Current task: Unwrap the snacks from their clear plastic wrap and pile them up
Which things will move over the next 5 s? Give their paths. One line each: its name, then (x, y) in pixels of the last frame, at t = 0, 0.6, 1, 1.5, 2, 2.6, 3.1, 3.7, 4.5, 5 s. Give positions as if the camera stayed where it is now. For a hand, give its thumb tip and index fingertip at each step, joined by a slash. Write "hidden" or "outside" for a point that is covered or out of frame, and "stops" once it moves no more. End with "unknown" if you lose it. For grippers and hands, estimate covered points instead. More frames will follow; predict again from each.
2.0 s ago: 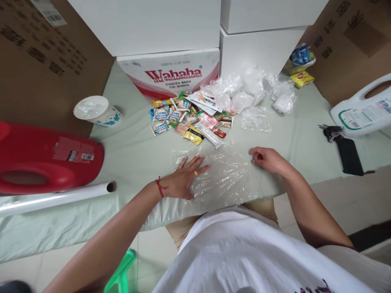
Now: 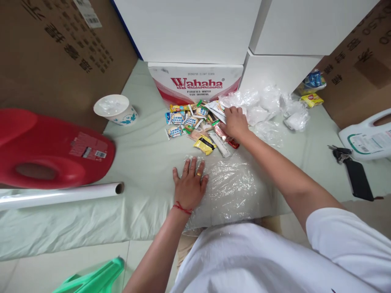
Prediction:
clear plastic wrap sheet: (227, 190) (227, 190) (227, 190) (227, 190) (227, 190) (227, 190) (218, 203) (208, 172) (206, 169) (200, 182)
white biscuit stick packet: (216, 110) (267, 125) (273, 154) (273, 159) (221, 188) (215, 186) (218, 185) (218, 185) (218, 185) (213, 184)
left hand: (206, 176)/(205, 162) (205, 177)/(206, 162) (206, 176)/(205, 161) (206, 175)/(205, 162) (200, 173)/(204, 162) (200, 173)/(204, 163) (197, 169)/(197, 160) (185, 206)/(193, 184) (183, 179)/(176, 168) (186, 178)/(183, 181)
right hand: (220, 123)/(225, 112) (268, 131)/(266, 128) (279, 158)/(280, 151) (282, 165)/(279, 156) (228, 188)/(216, 186) (220, 211)/(212, 189) (245, 207)/(235, 205) (231, 170)/(238, 176) (218, 160)/(217, 153) (208, 176)/(206, 178)

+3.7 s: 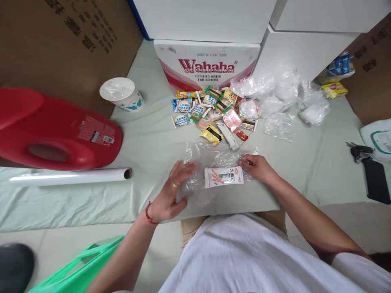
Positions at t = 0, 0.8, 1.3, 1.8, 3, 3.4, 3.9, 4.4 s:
clear plastic wrap sheet: (214, 163) (211, 160) (205, 173) (222, 174) (233, 172) (231, 171) (222, 166) (231, 167)
white biscuit stick packet: (224, 176) (224, 176) (219, 175) (221, 173) (226, 171) (225, 170) (222, 165) (230, 167)
left hand: (191, 194)/(199, 173) (189, 168)/(182, 157) (192, 167)/(189, 171) (177, 161)/(181, 158) (224, 183)/(227, 170) (222, 184)/(227, 167) (213, 183)/(222, 179) (227, 190)/(229, 166)
right hand: (238, 162)/(245, 168) (225, 151)/(224, 144) (215, 167)/(213, 169) (216, 196)/(208, 195) (246, 163)/(247, 156) (248, 169)/(252, 173) (222, 179)/(218, 170) (230, 194)/(223, 189)

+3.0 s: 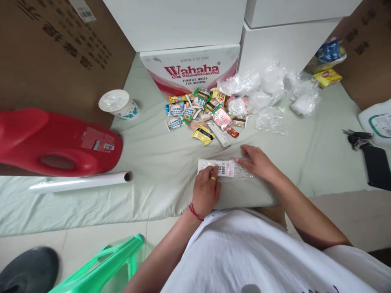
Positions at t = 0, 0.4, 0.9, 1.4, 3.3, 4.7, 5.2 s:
clear plastic wrap sheet: (225, 168) (222, 168) (215, 162) (223, 163) (319, 84) (323, 74) (323, 74)
white biscuit stick packet: (219, 168) (219, 167) (215, 162) (223, 163) (319, 84) (323, 74) (323, 74)
clear plastic wrap sheet: (272, 120) (272, 120) (272, 120) (272, 120) (272, 120) (257, 126) (243, 161)
left hand: (217, 179)/(219, 166) (216, 181)/(220, 164) (205, 180)/(213, 176) (220, 186)/(221, 163) unknown
right hand: (237, 159)/(238, 152) (237, 164)/(242, 167) (214, 175)/(211, 167) (223, 190)/(216, 185) (341, 56)/(333, 62) (266, 134)/(261, 134) (265, 169)/(255, 170)

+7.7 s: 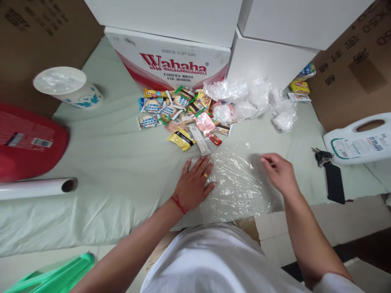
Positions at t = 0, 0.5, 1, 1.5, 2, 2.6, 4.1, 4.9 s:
clear plastic wrap sheet: (233, 184) (225, 191) (225, 191) (225, 191) (225, 191) (225, 191) (225, 191) (223, 178)
yellow and black snack packet: (181, 139) (180, 139) (194, 134) (207, 90) (217, 127) (232, 185) (225, 183) (225, 183)
yellow cookie packet: (203, 100) (203, 100) (203, 100) (202, 96) (200, 92) (223, 180) hidden hidden
left hand: (214, 181)/(214, 164) (216, 186)/(215, 167) (214, 185)/(214, 168) (214, 185)/(215, 167) (213, 184)/(214, 167) (210, 183)/(213, 167) (201, 187)/(209, 177) (196, 188)/(194, 194)
right hand: (262, 160)/(259, 160) (188, 138)/(192, 131) (186, 140)/(193, 127) (198, 93)/(212, 91) (199, 104)/(206, 90) (236, 188)/(219, 176) (254, 212)/(249, 198) (254, 182)/(250, 183)

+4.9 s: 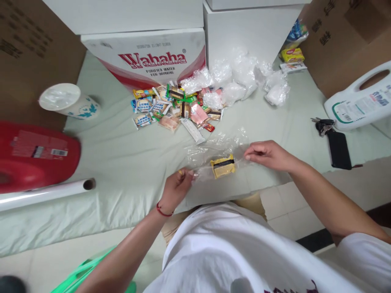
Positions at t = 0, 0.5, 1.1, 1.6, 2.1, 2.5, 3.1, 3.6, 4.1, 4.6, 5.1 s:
clear plastic wrap sheet: (220, 161) (221, 157) (226, 155) (219, 164) (222, 167) (220, 169) (231, 166) (236, 168) stops
left hand: (193, 172)/(194, 179) (214, 187)/(222, 180) (225, 171)/(228, 162) (218, 180)/(225, 173) (201, 165)/(193, 152) (203, 176)/(199, 181) (221, 180)/(224, 168) (220, 180)/(224, 165) stops
right hand: (245, 158)/(244, 160) (235, 150)/(240, 152) (214, 143)/(218, 140) (230, 172)/(227, 176) (232, 174)/(225, 180) (235, 184)/(236, 182) (238, 147)/(237, 146) (269, 157)/(270, 158) (256, 173)/(259, 171) (252, 168)/(252, 160) (259, 146)/(258, 142)

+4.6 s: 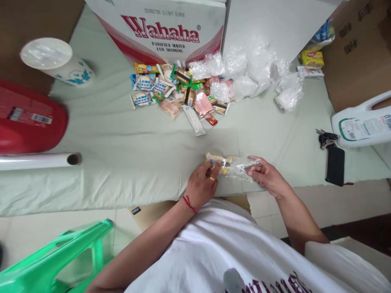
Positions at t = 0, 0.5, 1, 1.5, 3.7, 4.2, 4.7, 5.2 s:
clear plastic wrap sheet: (235, 167) (235, 167) (231, 167) (214, 157) (302, 72) (302, 68) (301, 60) (301, 60)
yellow and black snack packet: (221, 164) (221, 165) (221, 164) (213, 159) (301, 72) (301, 68) (301, 61) (301, 61)
crumpled clear plastic wrap: (220, 92) (220, 92) (220, 92) (220, 92) (220, 92) (220, 92) (220, 92) (221, 84)
left hand: (212, 177)/(222, 162) (212, 176)/(223, 163) (212, 175)/(224, 165) (211, 180)/(218, 177) unknown
right hand: (249, 170)/(249, 161) (261, 149)/(259, 145) (245, 174)/(248, 173) (207, 167)/(205, 161) (315, 60)/(305, 69) unknown

